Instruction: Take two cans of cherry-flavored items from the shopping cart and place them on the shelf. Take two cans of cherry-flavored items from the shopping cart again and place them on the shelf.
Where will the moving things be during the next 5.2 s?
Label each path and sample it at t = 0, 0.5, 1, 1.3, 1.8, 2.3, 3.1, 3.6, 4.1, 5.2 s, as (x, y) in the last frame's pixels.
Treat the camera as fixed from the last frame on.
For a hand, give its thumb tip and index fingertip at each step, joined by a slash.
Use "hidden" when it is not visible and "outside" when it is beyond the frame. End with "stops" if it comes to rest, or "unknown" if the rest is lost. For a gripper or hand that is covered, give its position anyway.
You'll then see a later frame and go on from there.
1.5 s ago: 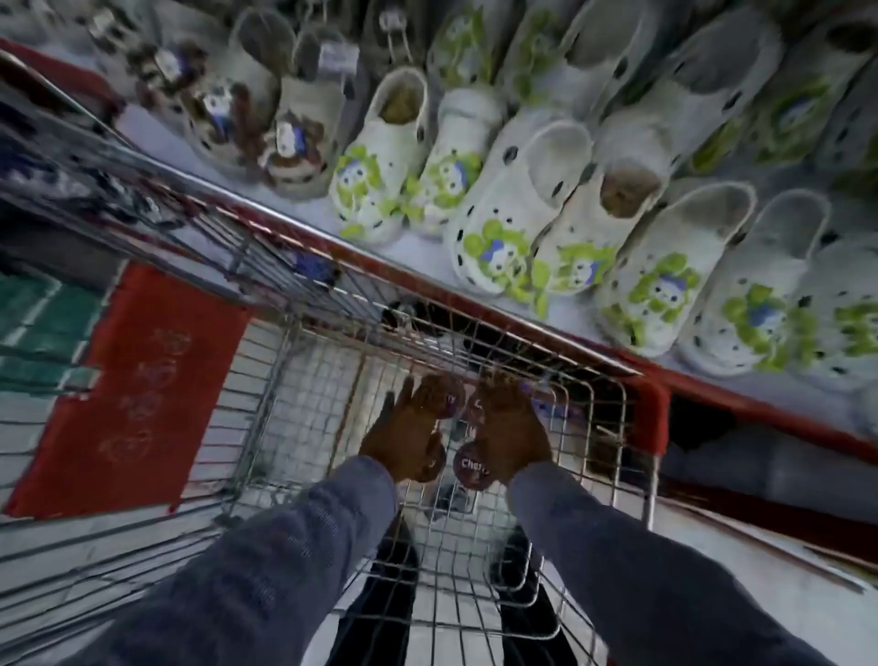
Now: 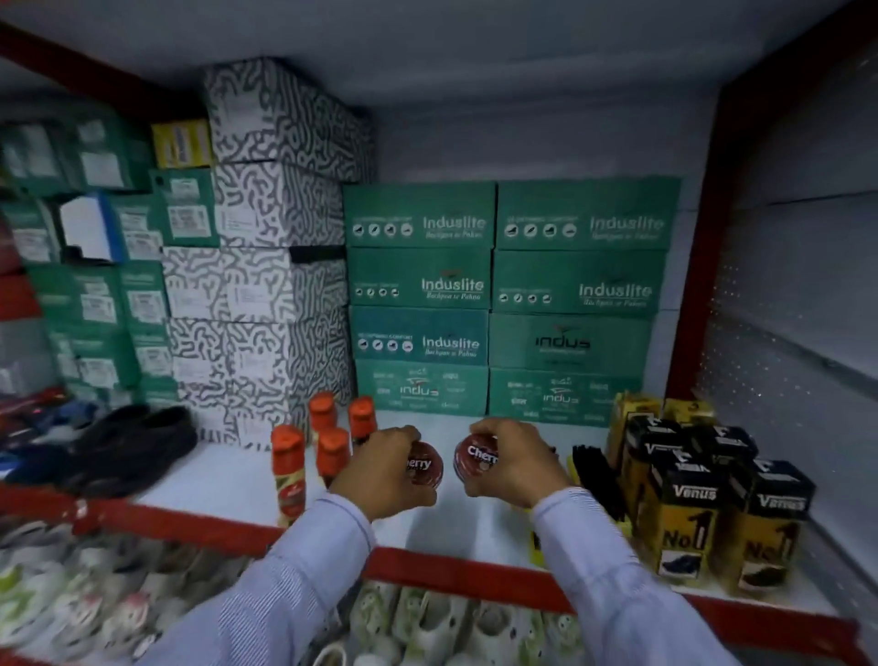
round Cherry shoe polish tin: (477, 457) (471, 480) (478, 485) (478, 485) (478, 485) (478, 485) (478, 485) (478, 485) (475, 483) (469, 478)
round Cherry shoe polish tin: outside outside outside outside outside outside (398, 530) (415, 522) stops
round Cherry shoe polish tin: outside outside outside outside outside outside (471, 525) stops
left hand: (432, 500)/(417, 454) (437, 495)/(424, 464) (412, 636)/(404, 554) outside outside outside (419, 577)/(416, 511) (433, 531)/(427, 480) (439, 477)/(435, 477) (428, 486)/(418, 474)
right hand: (463, 496)/(473, 434) (463, 492)/(471, 462) (440, 640)/(446, 546) outside outside outside (446, 569)/(461, 496) (457, 529)/(465, 493) (467, 475)/(477, 486) (468, 490)/(460, 478)

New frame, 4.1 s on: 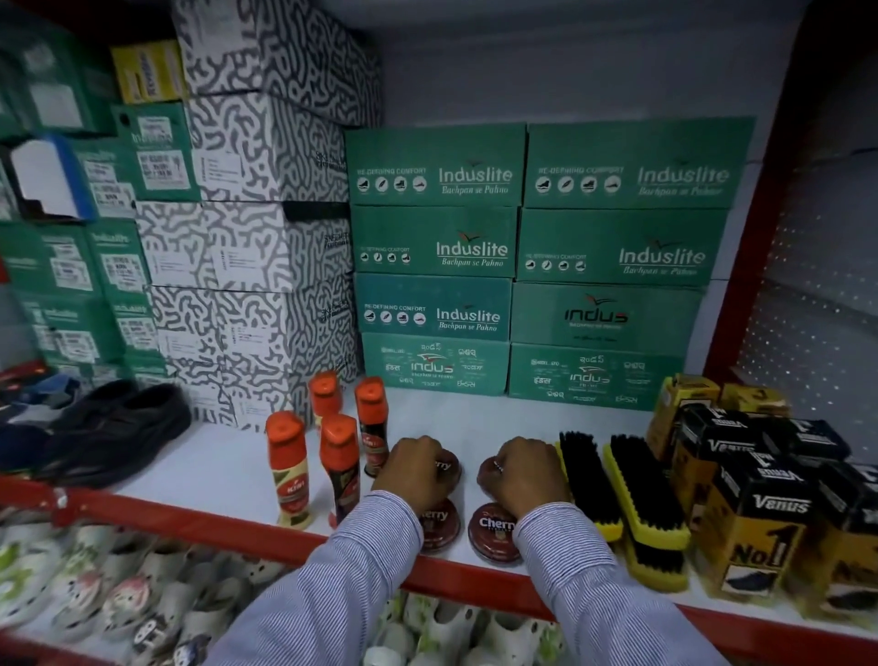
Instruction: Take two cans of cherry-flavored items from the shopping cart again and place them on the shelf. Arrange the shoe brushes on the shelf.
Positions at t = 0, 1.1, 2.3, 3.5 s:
yellow shoe brush with black bristles: (645, 489) (645, 489) (640, 491) (696, 511)
left hand: (459, 469)/(453, 467) (448, 481)/(436, 465) (536, 512)/(538, 458) (724, 495)/(730, 436)
right hand: (490, 466)/(502, 478) (494, 486)/(483, 472) (629, 483)/(605, 446) (844, 455)/(808, 385)

